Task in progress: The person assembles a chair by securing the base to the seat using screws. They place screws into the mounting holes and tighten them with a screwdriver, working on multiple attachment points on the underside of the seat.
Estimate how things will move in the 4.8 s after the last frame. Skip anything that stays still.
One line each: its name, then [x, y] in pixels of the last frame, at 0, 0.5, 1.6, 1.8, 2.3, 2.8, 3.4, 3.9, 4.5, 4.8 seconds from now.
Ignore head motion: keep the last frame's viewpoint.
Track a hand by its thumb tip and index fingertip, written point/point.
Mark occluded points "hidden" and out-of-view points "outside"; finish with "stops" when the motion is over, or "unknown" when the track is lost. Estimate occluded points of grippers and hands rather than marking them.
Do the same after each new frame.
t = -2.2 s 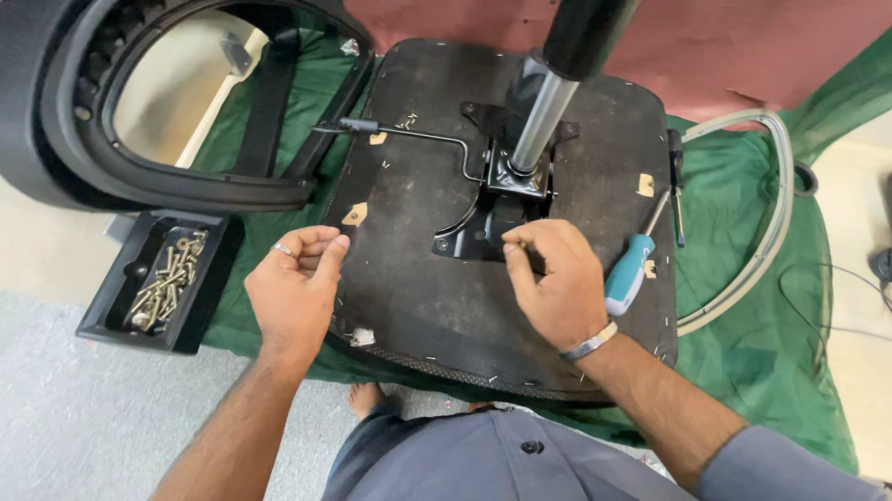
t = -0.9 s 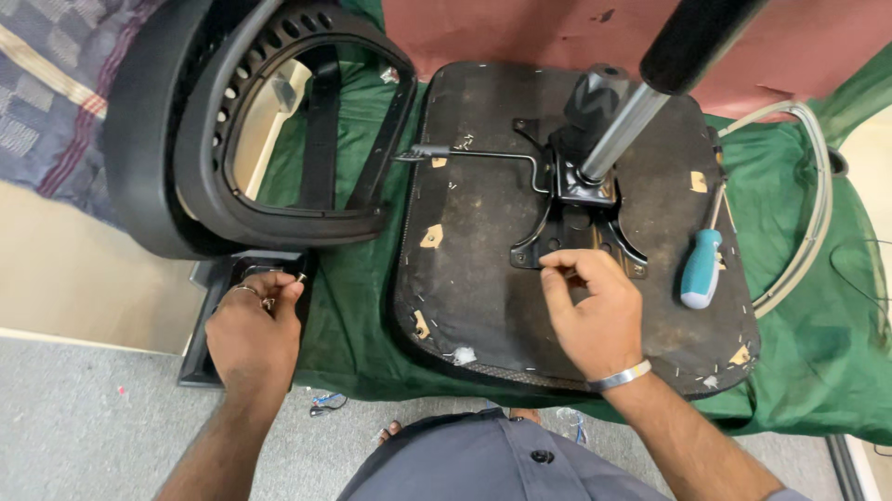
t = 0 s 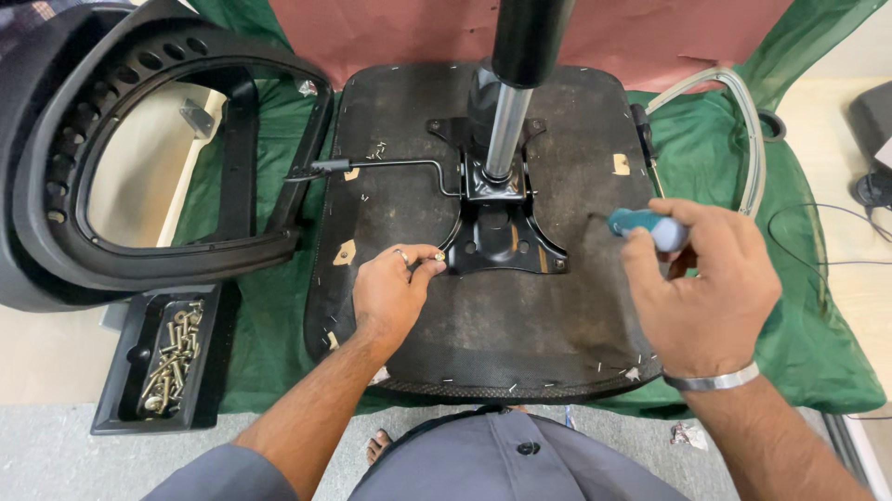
teal-handled screwdriver: [634, 225] [545, 178] [448, 175] [440, 176] [411, 179] [383, 185] [393, 185] [485, 155] [583, 236] [577, 245]
right hand: [640, 232]/[661, 216] [542, 166]/[566, 129] [440, 202]/[493, 101] [432, 208]/[478, 101] [417, 166]/[444, 103] [422, 188]/[428, 129] [410, 183]/[439, 128] [537, 143]/[601, 92] [592, 262]/[622, 255] [662, 203]/[678, 202]

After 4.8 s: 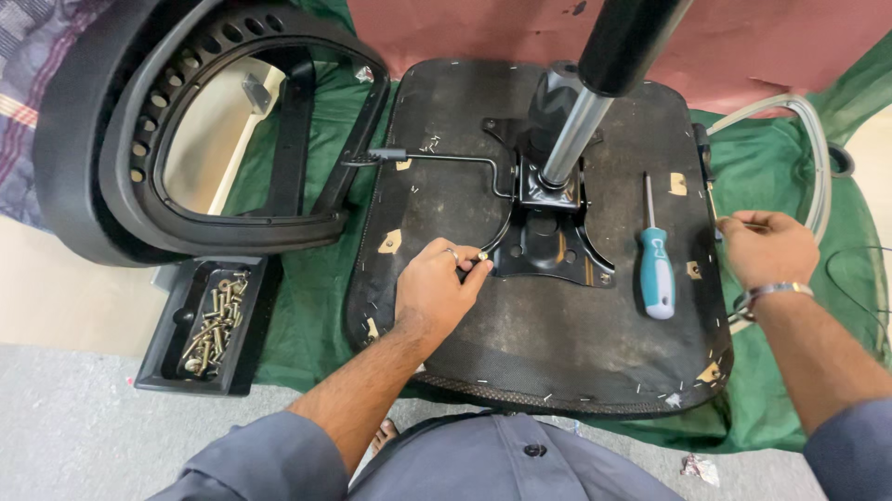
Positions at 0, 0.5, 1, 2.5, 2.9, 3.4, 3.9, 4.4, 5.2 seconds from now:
black-handled screwdriver: [707, 168] [707, 168] [722, 242] [566, 176] [512, 196] [503, 189] [480, 184] [456, 181] [448, 176]
right hand: [721, 222]/[738, 223] [711, 234]/[718, 231] [732, 298]/[754, 312] [576, 162]/[607, 121] [509, 201]/[544, 152] [475, 200]/[527, 137] [472, 188]/[464, 130] [440, 192]/[427, 134] [428, 201]/[414, 127]

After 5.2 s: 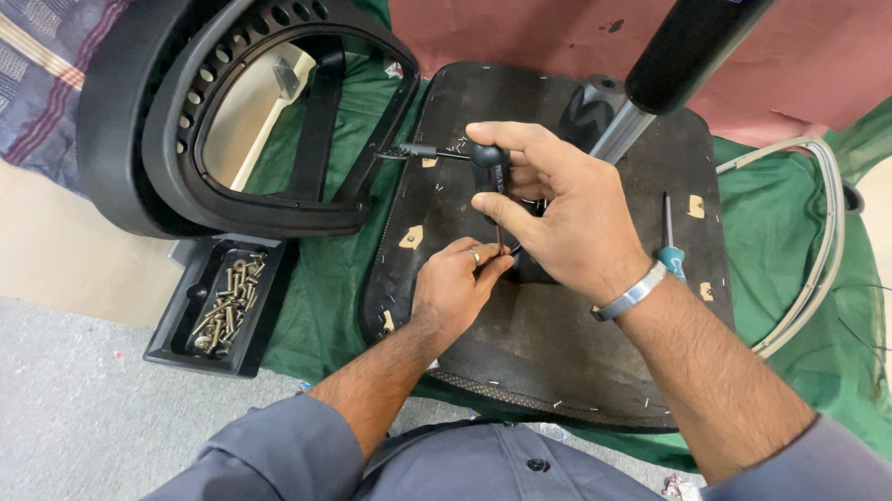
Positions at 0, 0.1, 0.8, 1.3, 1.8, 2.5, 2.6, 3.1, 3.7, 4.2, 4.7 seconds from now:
black-handled screwdriver: [493, 181] [495, 178] [519, 176] [543, 166] [533, 173] [519, 175] [520, 175] [520, 174] [497, 184] stops
left hand: [509, 261]/[505, 252] [509, 261]/[505, 250] [512, 263]/[500, 255] [505, 266]/[498, 256] [506, 265]/[496, 258] [505, 266]/[497, 259] [505, 266]/[497, 258] [501, 267]/[496, 256] [500, 270]/[486, 250] [495, 274]/[479, 243] [498, 273]/[490, 249]
right hand: [479, 205]/[478, 129] [474, 205]/[482, 123] [511, 192]/[514, 119] [536, 180]/[557, 106] [523, 184]/[543, 112] [514, 192]/[524, 121] [514, 186]/[520, 118] [506, 184]/[527, 121] [490, 203]/[490, 138] [482, 203]/[483, 133] [500, 194]/[489, 126]

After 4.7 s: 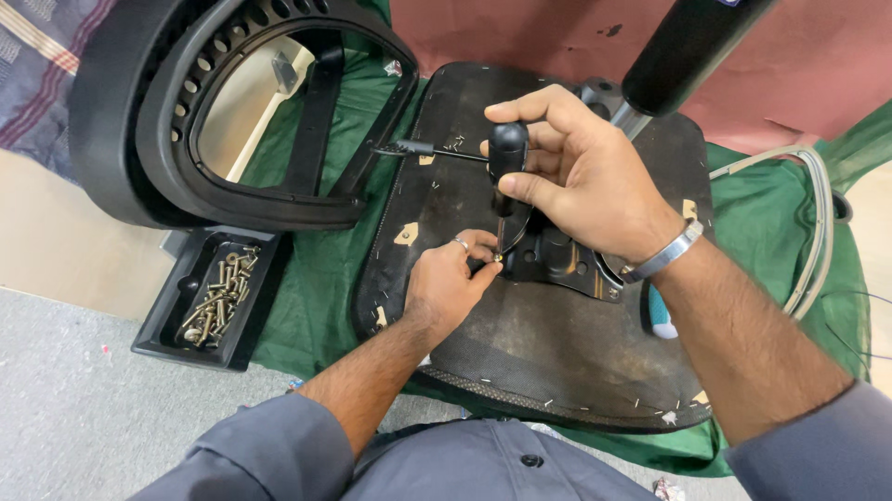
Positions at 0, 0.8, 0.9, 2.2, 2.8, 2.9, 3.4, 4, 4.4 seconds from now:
black-handled screwdriver: [505, 173] [515, 167] [517, 166] [497, 171] [495, 165] [501, 161] [493, 164] [490, 168] [462, 186]
right hand: [504, 186]/[495, 117] [493, 181]/[521, 109] [492, 179]/[522, 109] [486, 184]/[503, 134] [476, 180]/[499, 128] [474, 173]/[506, 123] [474, 178]/[497, 121] [477, 187]/[496, 130] [450, 205]/[455, 151]

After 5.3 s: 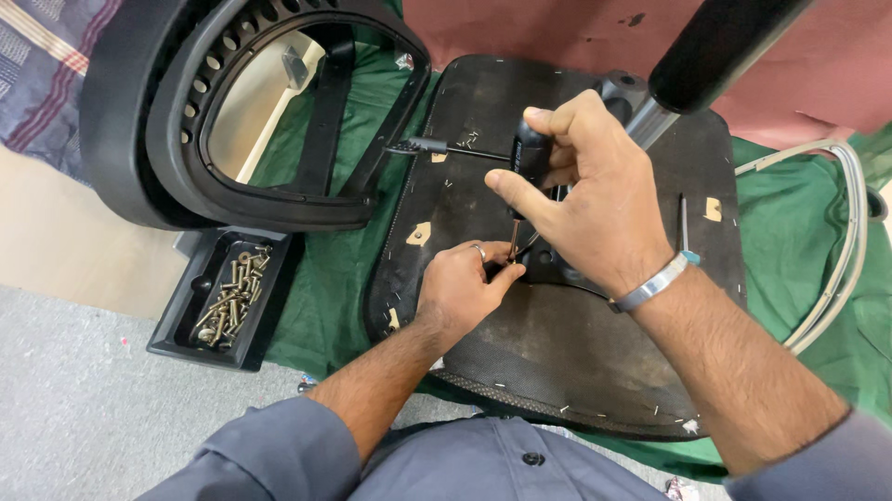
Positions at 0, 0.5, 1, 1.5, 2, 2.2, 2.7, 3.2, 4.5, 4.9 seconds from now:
black-handled screwdriver: [527, 167] [517, 175] [515, 168] [516, 171] [524, 168] [510, 175] [519, 165] stops
right hand: [499, 184]/[541, 125] [495, 192]/[526, 142] [503, 184]/[519, 128] [495, 182]/[524, 135] [500, 179]/[535, 136] [494, 188]/[516, 142] [489, 177]/[521, 131] [502, 181]/[527, 133] [509, 185]/[538, 134] [504, 184]/[535, 130]

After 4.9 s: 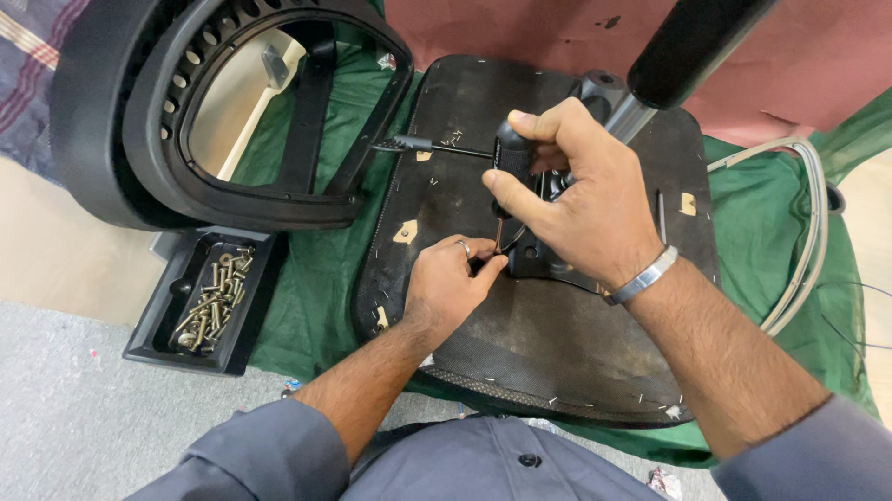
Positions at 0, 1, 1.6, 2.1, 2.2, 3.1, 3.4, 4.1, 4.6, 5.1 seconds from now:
black-handled screwdriver: [510, 166] [514, 171] [516, 167] [512, 168] [506, 172] [510, 179] [517, 168] [533, 170] stops
right hand: [492, 182]/[521, 128] [487, 186]/[530, 144] [493, 176]/[530, 130] [486, 179]/[523, 133] [490, 185]/[520, 139] [502, 197]/[527, 143] [503, 192]/[529, 132] [505, 180]/[556, 142] [506, 187]/[541, 140] [512, 190]/[544, 140]

